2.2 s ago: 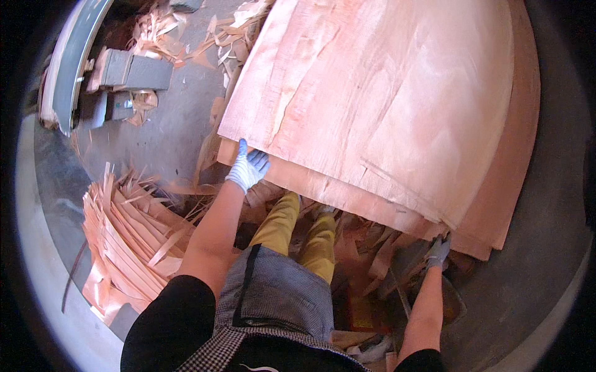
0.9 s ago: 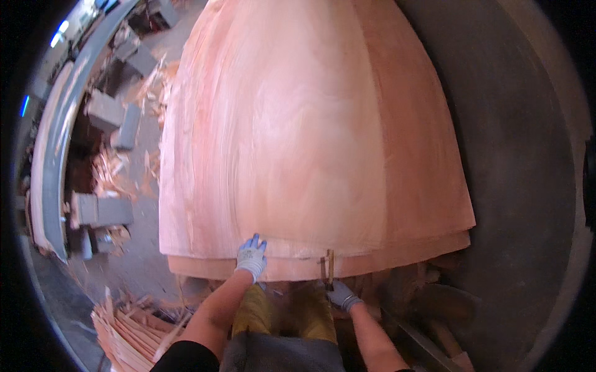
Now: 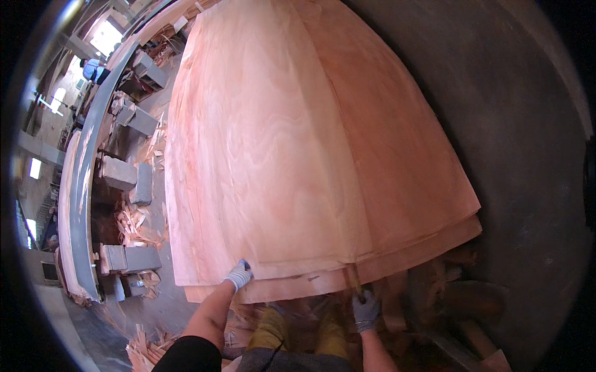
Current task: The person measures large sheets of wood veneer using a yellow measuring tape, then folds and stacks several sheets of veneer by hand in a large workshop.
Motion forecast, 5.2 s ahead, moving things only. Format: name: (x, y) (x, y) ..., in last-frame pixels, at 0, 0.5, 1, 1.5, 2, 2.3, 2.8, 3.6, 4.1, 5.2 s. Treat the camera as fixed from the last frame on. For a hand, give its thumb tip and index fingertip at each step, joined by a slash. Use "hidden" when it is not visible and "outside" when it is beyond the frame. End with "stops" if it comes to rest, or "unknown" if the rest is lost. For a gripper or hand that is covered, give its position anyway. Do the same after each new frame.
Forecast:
long yellow bamboo stick: (352, 274) (396, 186) (423, 104) (268, 115) (202, 166) (198, 159) (178, 142) (130, 152) (65, 202) (55, 256)
wide pale pink veneer sheet: (289, 135) (306, 141) (336, 127) (319, 122) (319, 122) (319, 122) (319, 122) (319, 122) (319, 122) hidden
long thin veneer strip: hidden hidden hidden (184, 167) (190, 191) (166, 210) (155, 219) (151, 262) (151, 262) hidden
small black knife: hidden hidden hidden hidden (264, 290) (266, 287) hidden hidden hidden (82, 293)
left hand: (252, 273)/(249, 266) (258, 276)/(256, 271) (262, 272)/(258, 269) (214, 269)/(205, 266) (212, 274)/(208, 273) (148, 267)/(150, 270) (177, 359)/(180, 359) (172, 349)/(170, 351) (136, 328)/(139, 326) (128, 349)/(130, 349)
right hand: (358, 296)/(364, 296) (424, 297)/(432, 292) (471, 267)/(476, 264) (353, 298)/(356, 298) (255, 272)/(258, 272) (258, 269)/(261, 270) (261, 274)/(267, 281) (238, 288)/(251, 293) (117, 285)/(115, 277) (74, 282)/(76, 284)

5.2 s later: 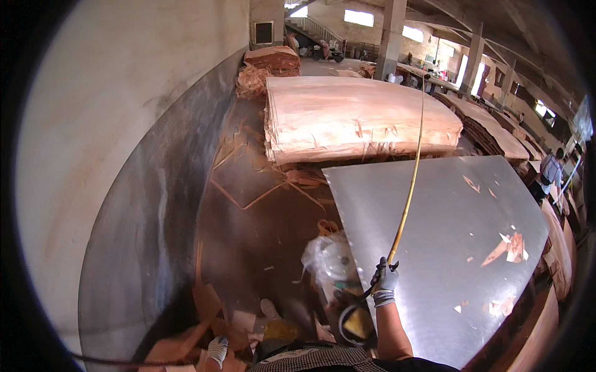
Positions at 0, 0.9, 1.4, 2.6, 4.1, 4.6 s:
long yellow bamboo stick: (416, 163) (323, 98) (297, 82) (301, 66) hidden hidden
wrinkled tan veneer sheet: (368, 107) (368, 107) (368, 107) (296, 72) (294, 73) (298, 82)
small black knife: (365, 294) (284, 135) (253, 111) hidden (256, 90) (237, 108)
left hand: (226, 338)/(226, 337) (204, 181)/(204, 183) (217, 130)/(217, 133) (278, 79)/(280, 83) (264, 87)/(267, 88) (262, 96)/(261, 100)
right hand: (384, 258)/(381, 268) (292, 123)/(289, 127) (261, 102)/(261, 104) (273, 81)/(274, 83) (266, 87)/(265, 88) (249, 107)/(248, 107)

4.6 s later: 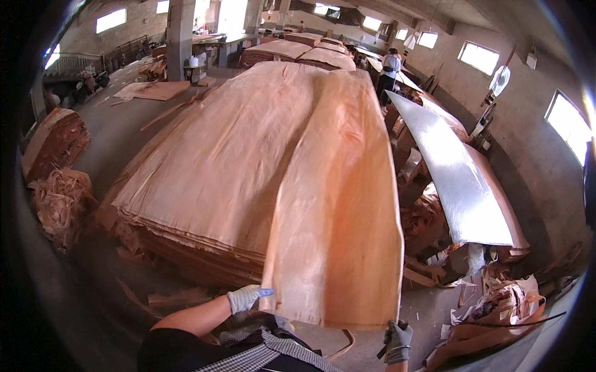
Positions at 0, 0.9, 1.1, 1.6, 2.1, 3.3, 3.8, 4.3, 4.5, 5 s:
long yellow bamboo stick: hidden hidden hidden hidden hidden hidden (481, 200) (490, 196) (491, 192) (482, 185)
wrinkled tan veneer sheet: (340, 191) (435, 201) (437, 197) (438, 189) (437, 184) (437, 181) (443, 186) (449, 187) (449, 185) (444, 186)
small black knife: (384, 350) (480, 289) (490, 280) (489, 263) hidden hidden hidden hidden hidden hidden
left hand: (272, 291)/(276, 295) (419, 273)/(412, 277) (427, 264)/(424, 269) (436, 249)/(433, 252) (445, 236)/(439, 242) (440, 240)/(436, 240) (439, 239)/(435, 240) (440, 237)/(436, 239) (441, 234)/(436, 235) (450, 240)/(444, 233)
right hand: (391, 322)/(393, 324) (484, 274)/(486, 276) (488, 262)/(490, 265) (487, 246)/(488, 248) (487, 249)/(488, 250) (484, 240)/(483, 240) (499, 266)/(500, 266) (505, 259)/(506, 259) (503, 253)/(503, 253) (498, 241)/(497, 242)

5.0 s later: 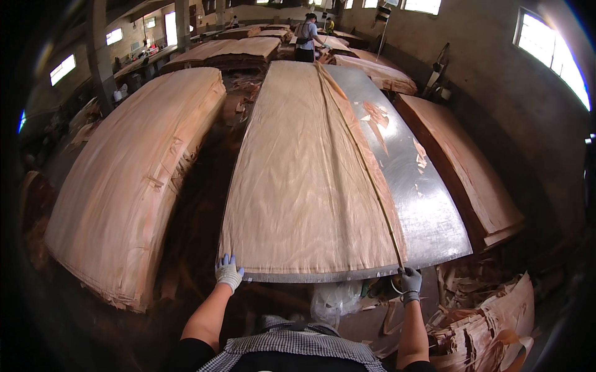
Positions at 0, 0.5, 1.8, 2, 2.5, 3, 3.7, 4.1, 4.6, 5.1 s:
long yellow bamboo stick: (359, 153) (337, 163) (347, 186) (350, 187) (310, 169) (155, 194) (78, 210) (63, 204) (52, 214) (43, 218)
wrinkled tan veneer sheet: (303, 167) (308, 166) (308, 186) (302, 154) stops
left hand: (242, 269)/(232, 256) (243, 272)/(228, 257) (257, 276)/(244, 259) (272, 286)/(263, 268) (259, 291)/(251, 278) (189, 358)/(183, 352) outside (107, 365)/(112, 367) unknown
right hand: (401, 270)/(402, 271) (357, 284)/(357, 286) (358, 281)/(357, 286) (369, 288)/(368, 295) (332, 290)/(333, 296) (231, 306)/(235, 312) (90, 279)/(92, 282) (58, 268)/(59, 271) (48, 284)/(50, 286) (36, 250)/(38, 253)

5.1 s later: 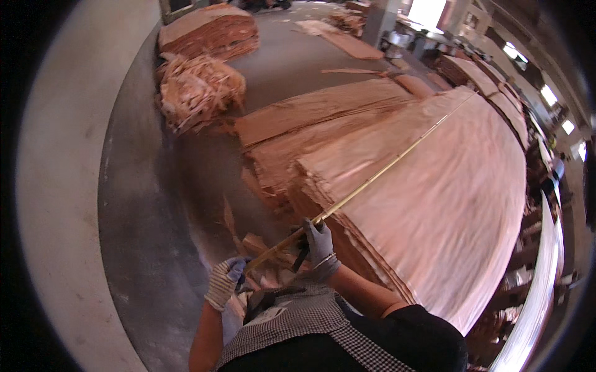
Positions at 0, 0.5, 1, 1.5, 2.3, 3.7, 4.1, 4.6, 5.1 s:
long yellow bamboo stick: (382, 172) (304, 78) (258, 44) (226, 32) (217, 20) (191, 29) stops
small black knife: (301, 258) (236, 157) (222, 97) (237, 63) (251, 37) (215, 29) (212, 28) (210, 26) (207, 25)
left hand: (244, 266)/(250, 265) (208, 185)/(211, 184) (223, 110)/(226, 109) (221, 66)/(222, 68) (222, 33)/(223, 33) (195, 35)/(191, 36) (199, 28)/(197, 29) (205, 24)/(204, 27) (203, 26)/(202, 27)
right hand: (308, 220)/(305, 224) (231, 132)/(234, 137) (220, 83)/(223, 84) (215, 53)/(217, 54) (248, 33)/(249, 35) (211, 25)/(211, 26) (209, 27)/(210, 27) (206, 24)/(207, 25) (203, 23)/(204, 25)

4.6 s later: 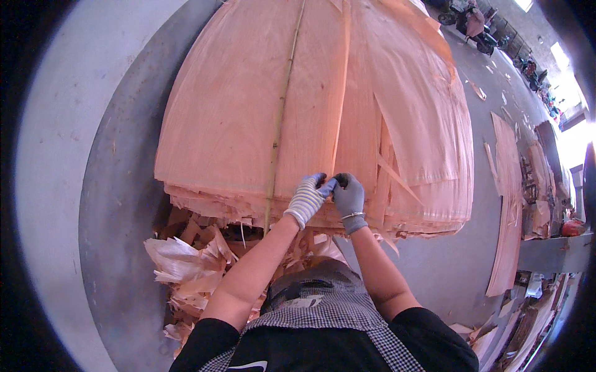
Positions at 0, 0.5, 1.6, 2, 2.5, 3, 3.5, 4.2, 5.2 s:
long yellow bamboo stick: (285, 95) (285, 95) (285, 95) (285, 95) (237, 214) (264, 216) (380, 289) hidden hidden
narrow salmon veneer sheet: (317, 93) (312, 98) (313, 95) (287, 90) (247, 74) (240, 70) (276, 172) outside outside
small black knife: (339, 225) (330, 223) (330, 217) (310, 220) (283, 225) (254, 228) (365, 315) outside hidden
left hand: (332, 181)/(323, 177) (316, 179)/(312, 177) (309, 175)/(303, 175) (230, 165)/(228, 159) (178, 173)/(177, 168) (207, 188)/(207, 183) (304, 276)/(306, 273) outside outside
right hand: (335, 179)/(338, 176) (322, 175)/(326, 178) (335, 175)/(333, 180) (276, 243)/(274, 240) (229, 245)/(226, 244) (253, 186)/(254, 193) (362, 282)/(365, 284) outside outside

